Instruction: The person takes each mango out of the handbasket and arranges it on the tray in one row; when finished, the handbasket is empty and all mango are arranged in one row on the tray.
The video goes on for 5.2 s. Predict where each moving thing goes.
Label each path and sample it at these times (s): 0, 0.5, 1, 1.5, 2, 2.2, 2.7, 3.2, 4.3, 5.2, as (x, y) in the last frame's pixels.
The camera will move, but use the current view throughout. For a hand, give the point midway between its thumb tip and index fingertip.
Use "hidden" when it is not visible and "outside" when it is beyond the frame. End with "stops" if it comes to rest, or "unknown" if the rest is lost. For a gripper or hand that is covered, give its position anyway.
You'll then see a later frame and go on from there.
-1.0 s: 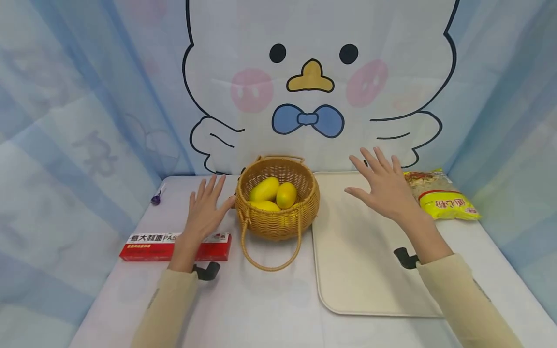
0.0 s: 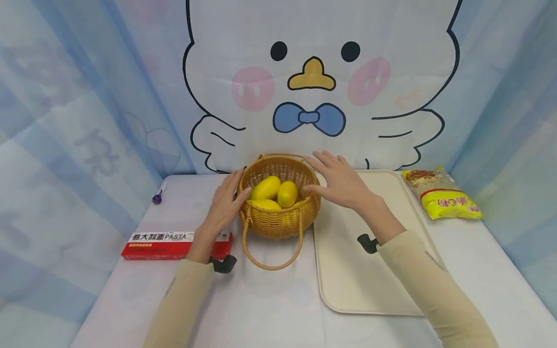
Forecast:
yellow mango: (287, 193) (287, 193) (287, 193) (284, 195) (283, 196) (283, 195) (282, 189) (282, 186) (290, 167) (313, 155)
right hand: (307, 174) (289, 175) (277, 183) (278, 186) (280, 193) (280, 194) (281, 190) (282, 186) (292, 170) (315, 159)

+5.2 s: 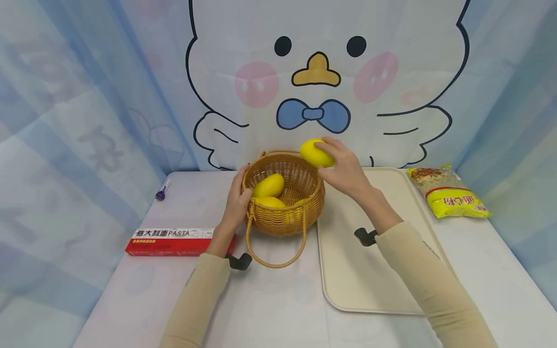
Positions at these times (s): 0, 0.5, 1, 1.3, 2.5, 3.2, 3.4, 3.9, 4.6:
yellow mango: (317, 153) (327, 159) (332, 170) (333, 174) (330, 177) stops
right hand: (319, 156) (330, 160) (333, 170) (334, 174) (333, 179) (336, 174) (336, 170) (325, 162) (295, 169)

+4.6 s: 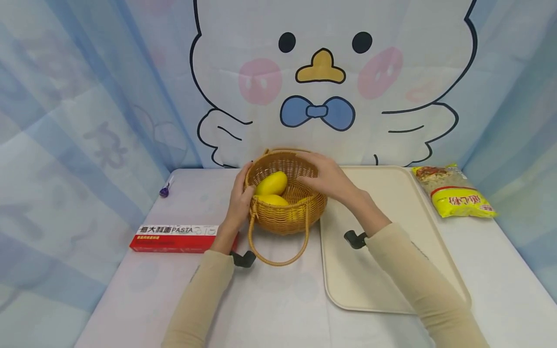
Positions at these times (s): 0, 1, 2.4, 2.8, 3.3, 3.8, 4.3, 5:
right hand: (299, 167) (277, 185) (274, 199) (274, 200) (274, 200) (273, 198) (276, 195) (281, 189)

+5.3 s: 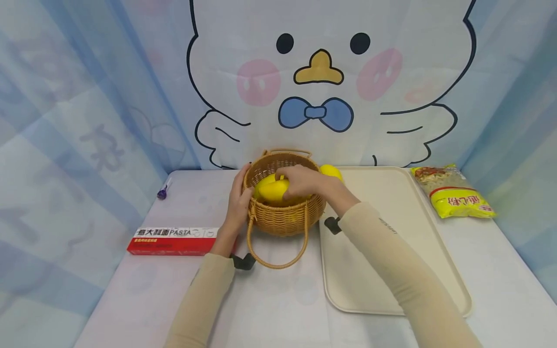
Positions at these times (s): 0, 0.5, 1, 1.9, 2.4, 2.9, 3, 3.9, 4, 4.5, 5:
yellow mango: (274, 190) (279, 180) (287, 171) (314, 153) (330, 155) (343, 161) (346, 163) (356, 180) stops
right hand: (281, 189) (282, 179) (289, 170) (314, 153) (329, 155) (344, 162) (347, 164) (360, 175) stops

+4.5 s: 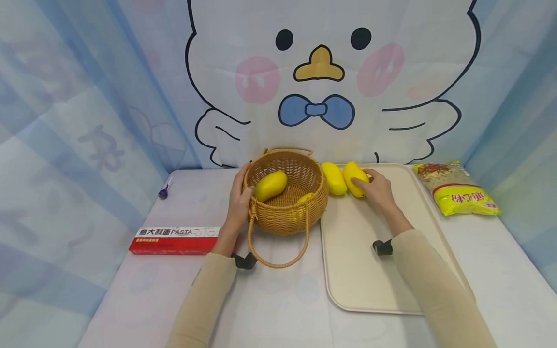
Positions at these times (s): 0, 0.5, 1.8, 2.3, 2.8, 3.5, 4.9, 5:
right hand: (360, 173) (361, 172) (342, 157) (319, 157) (294, 170) (288, 188) (289, 193) (287, 192)

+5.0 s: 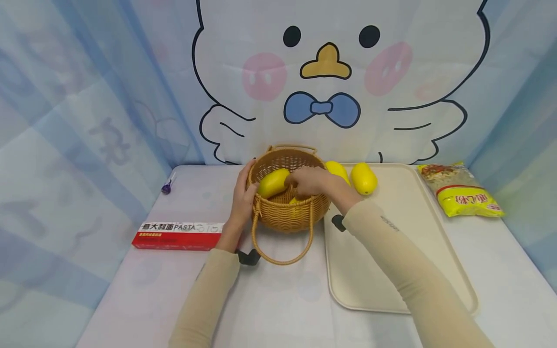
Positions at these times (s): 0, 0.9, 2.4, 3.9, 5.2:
yellow mango: (298, 201) (298, 202) (285, 186) (317, 156) (369, 160)
right hand: (291, 190) (295, 196) (287, 181) (320, 155) (373, 160)

